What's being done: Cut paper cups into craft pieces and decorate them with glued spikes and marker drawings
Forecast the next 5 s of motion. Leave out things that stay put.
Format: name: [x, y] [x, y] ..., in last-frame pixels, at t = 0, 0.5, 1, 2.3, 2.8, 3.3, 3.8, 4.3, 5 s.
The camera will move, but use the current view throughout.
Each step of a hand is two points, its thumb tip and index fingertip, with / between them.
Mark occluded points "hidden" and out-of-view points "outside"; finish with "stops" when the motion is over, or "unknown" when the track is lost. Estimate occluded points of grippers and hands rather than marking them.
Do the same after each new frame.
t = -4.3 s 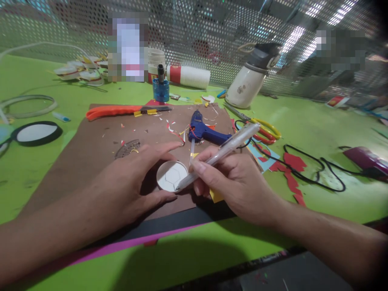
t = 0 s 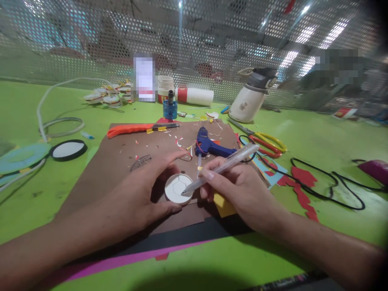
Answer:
right hand: [200, 170]/[205, 189] [203, 167]/[203, 180] [202, 168]/[204, 186] [200, 170]/[204, 196] [200, 168]/[204, 194] [200, 169]/[203, 192] [199, 170]/[203, 195] [199, 170]/[203, 195] [208, 162]/[207, 176]

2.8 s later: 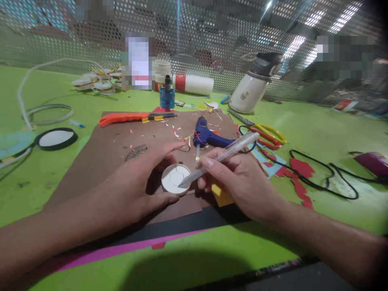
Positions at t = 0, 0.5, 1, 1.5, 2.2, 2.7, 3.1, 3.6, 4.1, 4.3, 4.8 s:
translucent white pen: [218, 160] [218, 160] [218, 162] [218, 161] [226, 153] [226, 153] [228, 153] [222, 158] [227, 153] [224, 156] [220, 160]
left hand: [182, 191]/[184, 147] [182, 190]/[185, 148] [180, 190]/[184, 149] [181, 192]/[184, 149] [181, 191]/[184, 148] [187, 202]/[186, 148] [176, 191]/[187, 146] [179, 188]/[183, 143] [182, 187]/[187, 144] [183, 187]/[188, 146] [180, 192]/[185, 149]
right hand: [198, 157]/[202, 184] [198, 158]/[201, 182] [197, 159]/[201, 185] [197, 160]/[200, 185] [206, 151]/[205, 166] [205, 151]/[206, 167] [206, 149]/[208, 167] [201, 155]/[201, 170] [205, 150]/[206, 164] [202, 154]/[204, 168] [198, 157]/[200, 174]

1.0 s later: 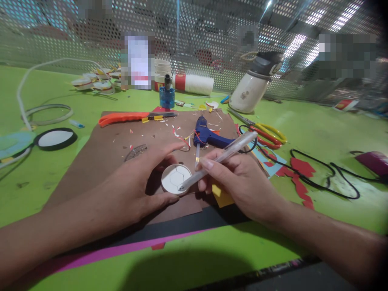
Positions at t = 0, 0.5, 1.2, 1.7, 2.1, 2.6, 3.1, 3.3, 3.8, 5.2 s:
translucent white pen: [218, 162] [218, 161] [226, 153] [226, 153] [228, 152] [222, 157] [227, 152] [225, 155] [221, 159] [225, 154]
left hand: [181, 191]/[184, 149] [181, 192]/[184, 149] [181, 191]/[184, 147] [187, 202]/[186, 148] [176, 191]/[187, 146] [179, 188]/[183, 142] [182, 187]/[187, 144] [183, 187]/[188, 145] [180, 192]/[185, 149] [179, 190]/[188, 146]
right hand: [197, 159]/[201, 185] [197, 159]/[201, 185] [206, 151]/[205, 166] [205, 151]/[206, 167] [207, 149]/[208, 167] [201, 155]/[201, 170] [205, 150]/[207, 163] [202, 154]/[204, 168] [199, 157]/[200, 174] [204, 153]/[206, 166]

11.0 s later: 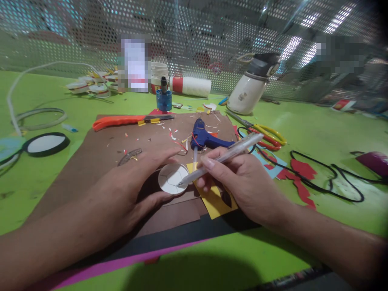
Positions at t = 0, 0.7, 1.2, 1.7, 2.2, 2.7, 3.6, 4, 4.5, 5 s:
left hand: [175, 190]/[185, 155] [174, 191]/[186, 157] [175, 192]/[187, 162] [175, 193]/[187, 161] [175, 192]/[187, 160] [177, 193]/[190, 161] [175, 195]/[191, 164] [176, 194]/[193, 162] [174, 192]/[190, 161] [174, 193]/[190, 161]
right hand: [198, 158]/[200, 177] [198, 161]/[202, 184] [198, 164]/[203, 189] [198, 164]/[202, 186] [198, 162]/[200, 179] [198, 166]/[203, 191] [199, 165]/[204, 187] [198, 169]/[207, 191] [200, 168]/[204, 186] [198, 170]/[206, 189]

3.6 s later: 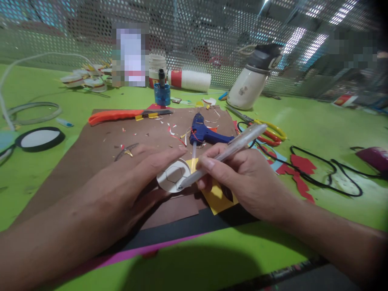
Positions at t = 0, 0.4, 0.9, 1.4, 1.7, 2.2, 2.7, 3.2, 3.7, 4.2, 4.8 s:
white paper cup base disc: [173, 175] [174, 176] [173, 175] [174, 176] [173, 175] [174, 175] [173, 175] [174, 175] [170, 176] [171, 177] [166, 178]
translucent white pen: [222, 158] [222, 160] [225, 156] [224, 159] [224, 159] [223, 159] [231, 147] [228, 146] [232, 142] [230, 144] [226, 151]
left hand: [173, 189]/[190, 159] [174, 189]/[191, 156] [172, 187]/[188, 156] [172, 188]/[188, 155] [172, 187]/[186, 156] [172, 187]/[187, 156] [169, 190]/[186, 152] [187, 199]/[181, 145] [151, 196]/[180, 145] [162, 193]/[177, 140] [167, 199]/[173, 142]
right hand: [198, 159]/[202, 182] [196, 163]/[205, 185] [198, 162]/[203, 180] [197, 164]/[205, 184] [197, 164]/[203, 183] [197, 163]/[201, 182] [207, 144]/[206, 159] [205, 142]/[205, 158] [210, 136]/[208, 153] [206, 142]/[206, 158] [201, 150]/[201, 165]

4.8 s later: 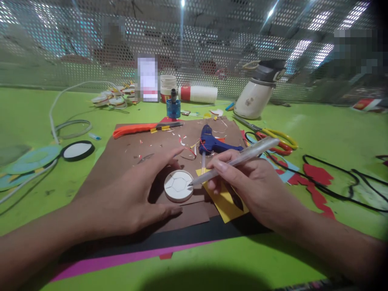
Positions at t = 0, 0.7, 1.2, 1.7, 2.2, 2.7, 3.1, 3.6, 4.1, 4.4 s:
translucent white pen: [233, 162] [233, 159] [230, 162] [231, 164] [233, 159] [228, 163] [222, 167] stops
left hand: [180, 205]/[184, 153] [187, 209]/[184, 152] [188, 206]/[187, 154] [177, 211]/[188, 153] [181, 199]/[188, 165] [186, 198]/[190, 165] [183, 201]/[190, 160] stops
right hand: [210, 161]/[211, 175] [214, 157]/[212, 168] [211, 162]/[211, 175] [211, 166]/[213, 182] [219, 155]/[211, 165] [206, 163]/[209, 177] [203, 167]/[207, 182] [202, 167]/[207, 184] [201, 167]/[205, 185] [199, 167]/[204, 188]

